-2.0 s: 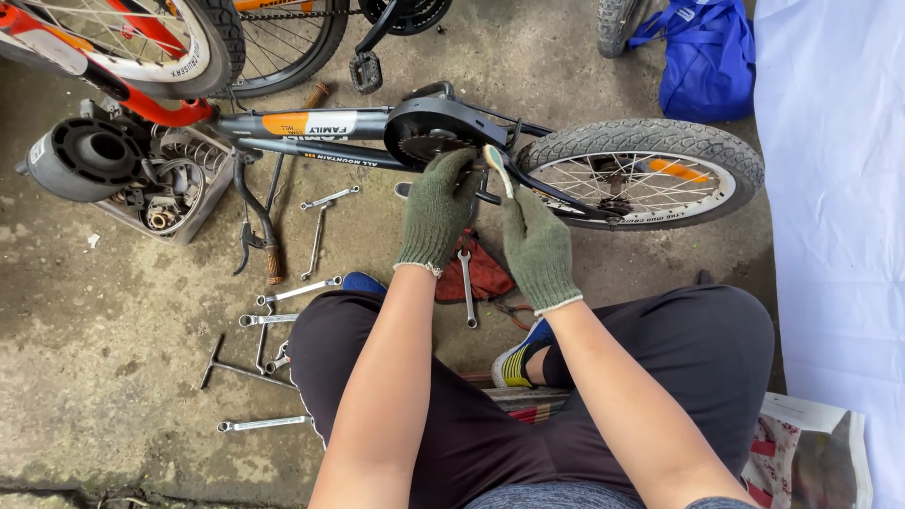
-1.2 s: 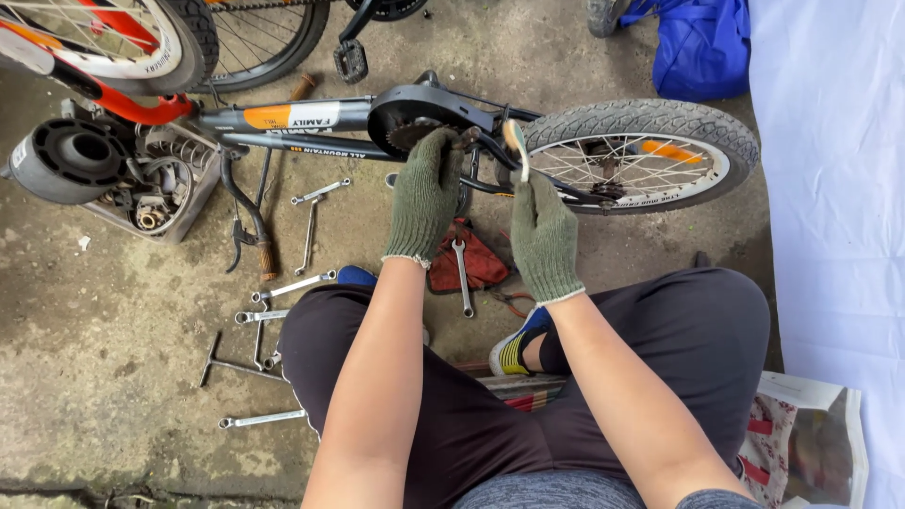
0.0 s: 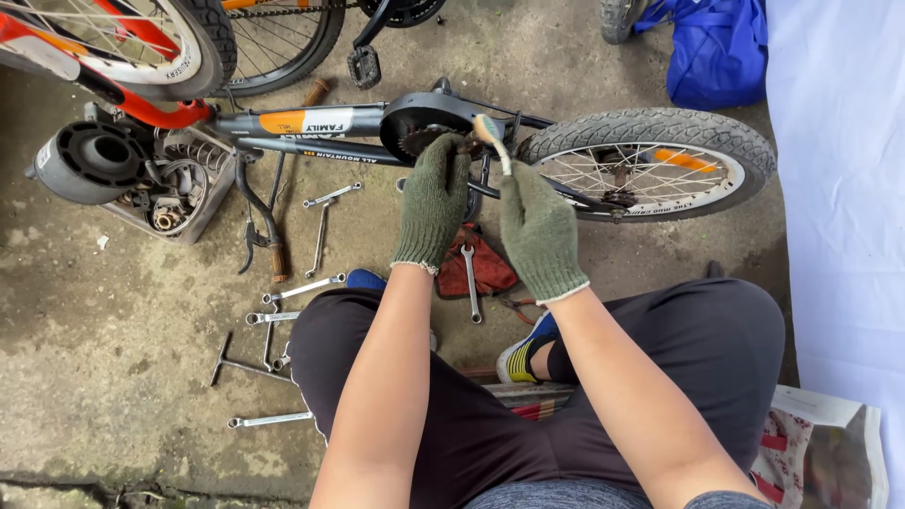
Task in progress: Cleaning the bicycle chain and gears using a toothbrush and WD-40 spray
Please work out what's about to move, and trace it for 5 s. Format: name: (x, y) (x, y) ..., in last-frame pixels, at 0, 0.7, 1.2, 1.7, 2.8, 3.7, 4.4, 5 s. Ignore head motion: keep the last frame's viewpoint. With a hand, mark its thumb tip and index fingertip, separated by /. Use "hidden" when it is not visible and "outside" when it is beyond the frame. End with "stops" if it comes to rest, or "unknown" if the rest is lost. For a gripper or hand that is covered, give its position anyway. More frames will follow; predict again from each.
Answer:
white and green toothbrush: (501, 150) (502, 157) (499, 146) (507, 144) (510, 151) (506, 191) (527, 162) (545, 165)
left hand: (467, 154)/(460, 138) (474, 160)/(462, 141) (470, 157)/(461, 137) (468, 151)/(462, 135) (433, 159)/(430, 158) (417, 169)/(449, 153) (448, 156)/(463, 154) (470, 163)/(470, 168)
right hand: (501, 177)/(503, 166) (500, 189)/(504, 180) (500, 176)/(501, 164) (503, 179)/(508, 164) (512, 183)/(512, 158) (511, 218)/(511, 199) (527, 192)/(531, 177) (544, 196)/(550, 176)

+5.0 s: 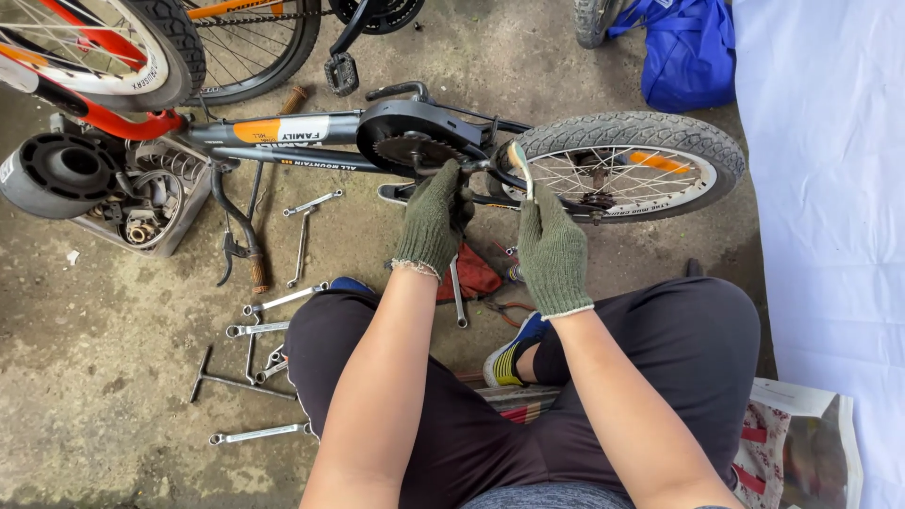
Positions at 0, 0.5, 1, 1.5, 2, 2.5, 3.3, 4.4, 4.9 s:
white and green toothbrush: (526, 173) (535, 191) (533, 190) (510, 191) (496, 187) (493, 188) (511, 188) (489, 179) (467, 168)
left hand: (453, 171)/(453, 176) (467, 170)/(459, 182) (454, 167)/(456, 177) (457, 165)/(456, 175) (459, 165)/(459, 177) (467, 162)/(463, 173) (460, 163)/(458, 176) (437, 160)/(451, 172) (446, 169)/(431, 145)
right hand: (527, 203)/(532, 182) (524, 222)/(522, 198) (529, 221)/(526, 195) (520, 228)/(515, 201) (513, 220)/(512, 193) (513, 219)/(512, 194) (541, 216)/(540, 192) (521, 200)/(510, 167) (501, 173)/(487, 157)

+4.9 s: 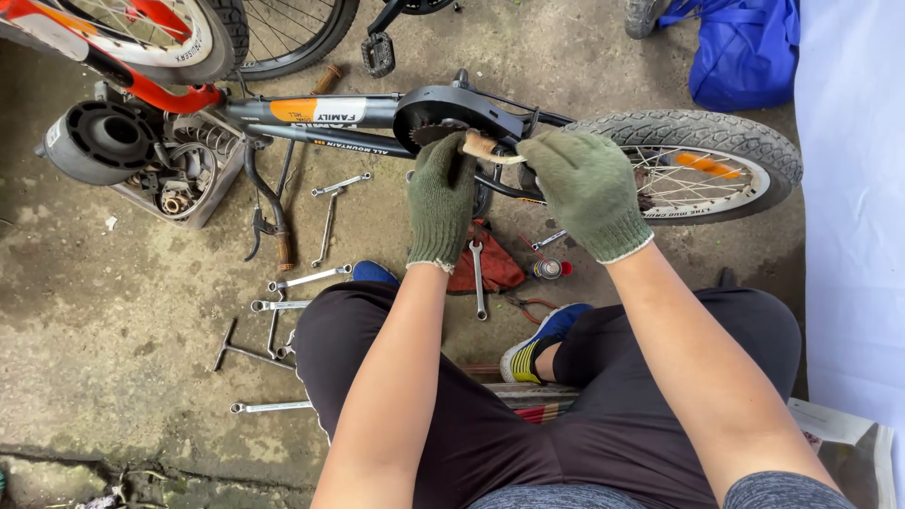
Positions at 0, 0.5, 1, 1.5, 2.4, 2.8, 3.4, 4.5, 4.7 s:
white and green toothbrush: (498, 157) (492, 154) (478, 162) (480, 162) (480, 160) (525, 94) (489, 151) (476, 145) (478, 120)
left hand: (475, 157)/(460, 131) (477, 154)/(465, 136) (471, 156)/(459, 130) (467, 158)/(456, 131) (463, 156)/(442, 128) (467, 153)/(455, 130) (462, 151)/(453, 127) (456, 144)/(444, 126) (463, 144)/(455, 121)
right hand: (532, 164)/(520, 148) (535, 161)/(518, 145) (516, 158)/(500, 147) (521, 158)/(507, 152) (522, 157)/(501, 152) (554, 92)/(544, 90) (516, 152)/(513, 146) (476, 173)/(464, 181) (469, 153)/(471, 157)

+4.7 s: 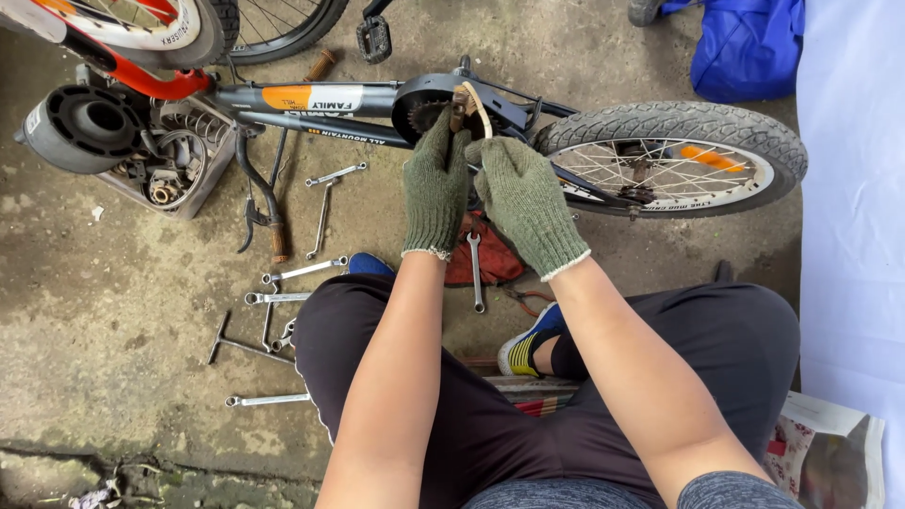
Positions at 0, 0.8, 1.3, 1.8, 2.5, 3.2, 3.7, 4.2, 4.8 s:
white and green toothbrush: (482, 113) (489, 125) (493, 133) (496, 128) (483, 136) (477, 117) (479, 125) (471, 130) (482, 124)
left hand: (466, 138)/(458, 114) (467, 146)/(456, 118) (468, 145)/(457, 118) (470, 144)/(456, 117) (466, 144)/(455, 111) (467, 142)/(454, 115) (474, 151)/(455, 119) (479, 157)/(451, 119) (486, 158)/(455, 120)
right hand: (473, 148)/(474, 151) (488, 156)/(495, 154) (494, 157)/(492, 157) (505, 152)/(499, 175) (491, 165)/(474, 180) (494, 146)/(485, 147) (492, 146)/(481, 160) (485, 159)/(467, 160) (488, 156)/(467, 175)

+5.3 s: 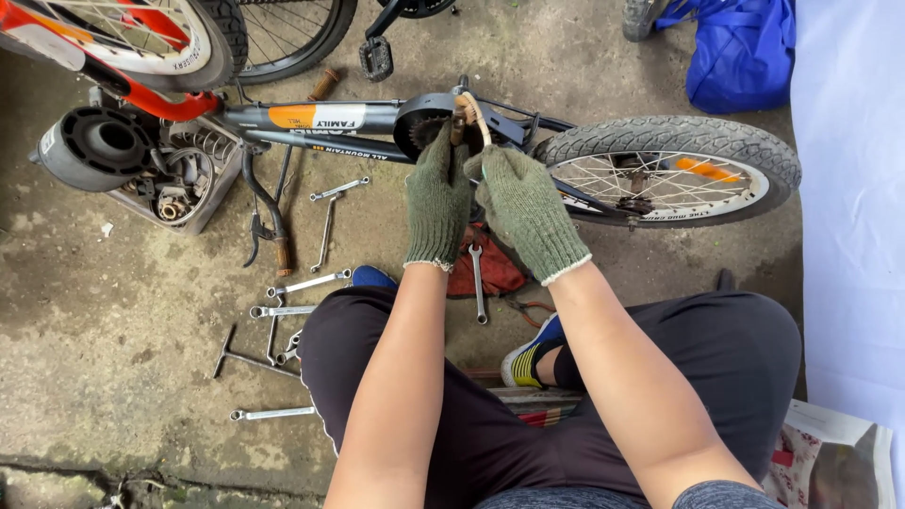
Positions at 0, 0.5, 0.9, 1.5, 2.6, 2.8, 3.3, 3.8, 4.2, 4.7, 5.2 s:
white and green toothbrush: (481, 123) (495, 106) (503, 141) (509, 152) (500, 117) (490, 120) (495, 119) (494, 123) (486, 117) (488, 121) (475, 144)
right hand: (489, 155)/(483, 167) (493, 140)/(494, 141) (509, 170)/(518, 167) (518, 184)/(521, 163) (509, 152)/(507, 128) (501, 151)/(503, 133) (498, 148)/(502, 128) (499, 158)/(503, 134) (495, 150)/(499, 130) (500, 154)/(502, 131) (515, 155)/(500, 142)

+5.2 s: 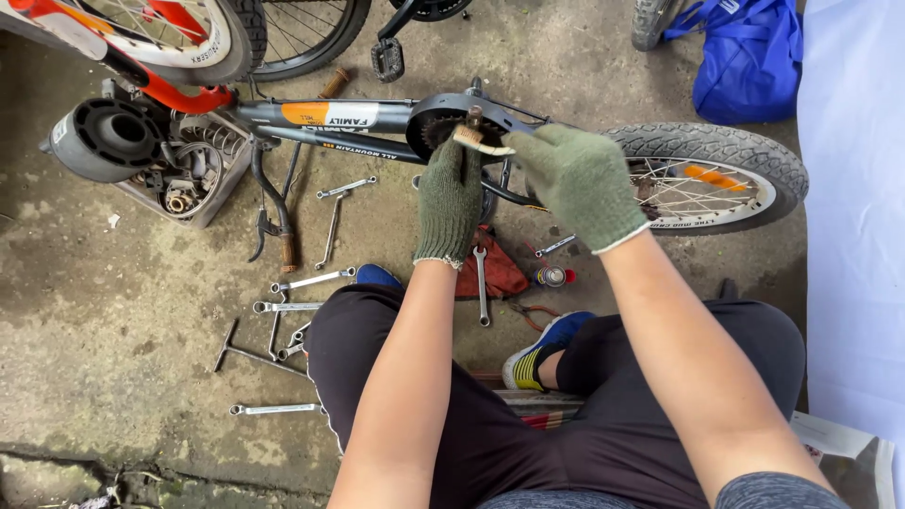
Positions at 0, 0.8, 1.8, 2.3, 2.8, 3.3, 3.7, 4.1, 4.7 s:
white and green toothbrush: (488, 147) (488, 148) (542, 101) (547, 103) (493, 126) (491, 147) (494, 144) stops
right hand: (527, 159)/(513, 146) (530, 144)/(518, 144) (563, 127)/(556, 118) (562, 134)/(558, 111) (500, 166)/(485, 158) (497, 173)/(497, 161) (500, 175)/(503, 163) (498, 175)/(495, 166) (508, 165)/(509, 164)

